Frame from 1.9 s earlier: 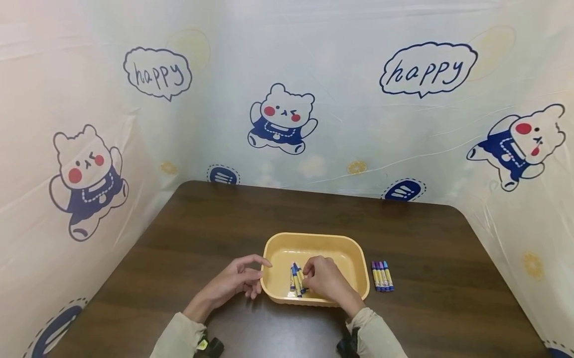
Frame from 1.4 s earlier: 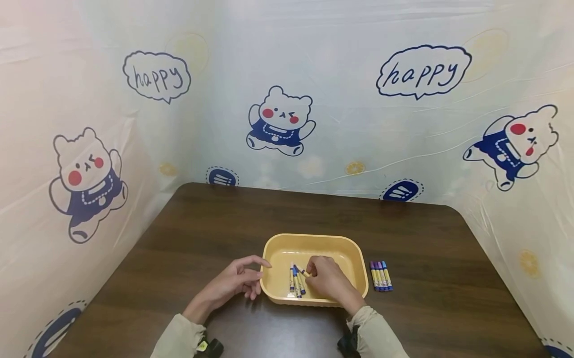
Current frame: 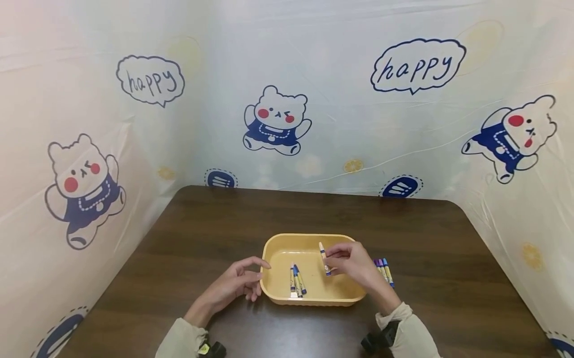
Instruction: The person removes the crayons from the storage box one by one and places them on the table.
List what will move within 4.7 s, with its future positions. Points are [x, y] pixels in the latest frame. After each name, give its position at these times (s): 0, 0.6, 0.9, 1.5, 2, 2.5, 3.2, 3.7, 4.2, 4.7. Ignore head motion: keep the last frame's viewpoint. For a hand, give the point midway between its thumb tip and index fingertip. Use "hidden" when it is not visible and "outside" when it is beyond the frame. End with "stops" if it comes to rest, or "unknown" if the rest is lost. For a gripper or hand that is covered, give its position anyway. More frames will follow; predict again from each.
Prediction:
white crayon: [325, 259] [343, 267] [357, 268] [393, 267] [398, 270] [393, 271] stops
right hand: [316, 260] [335, 267] [349, 269] [385, 265] [390, 270] [387, 271] [386, 271] [392, 266] [375, 255] [344, 251]

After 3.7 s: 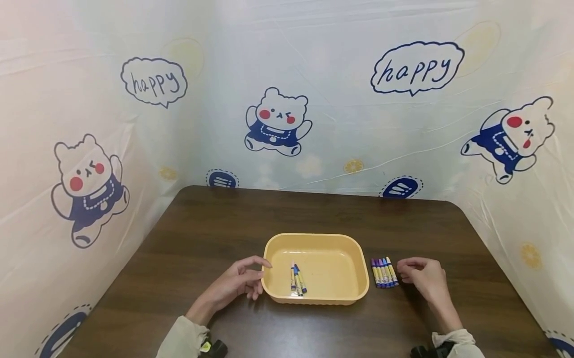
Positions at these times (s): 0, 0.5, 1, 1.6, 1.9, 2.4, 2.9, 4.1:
dark blue crayon: [301, 278] [301, 278] [301, 278] [301, 278] [301, 278] [301, 278] [302, 277] [324, 264]
right hand: [392, 266] [375, 254] [344, 250] [313, 259] [304, 264] [299, 277] [298, 283] [317, 269]

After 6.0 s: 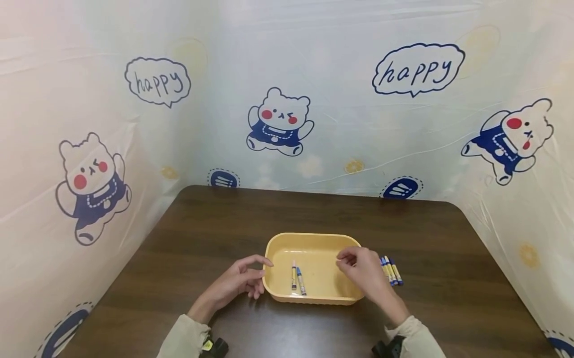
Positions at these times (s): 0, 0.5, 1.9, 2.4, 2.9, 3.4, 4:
light blue crayon: [301, 281] [302, 280] [313, 274] [339, 268] [395, 264] [399, 269] [400, 269]
right hand: [330, 263] [294, 274] [303, 272] [331, 263] [388, 260] [391, 266] [320, 259]

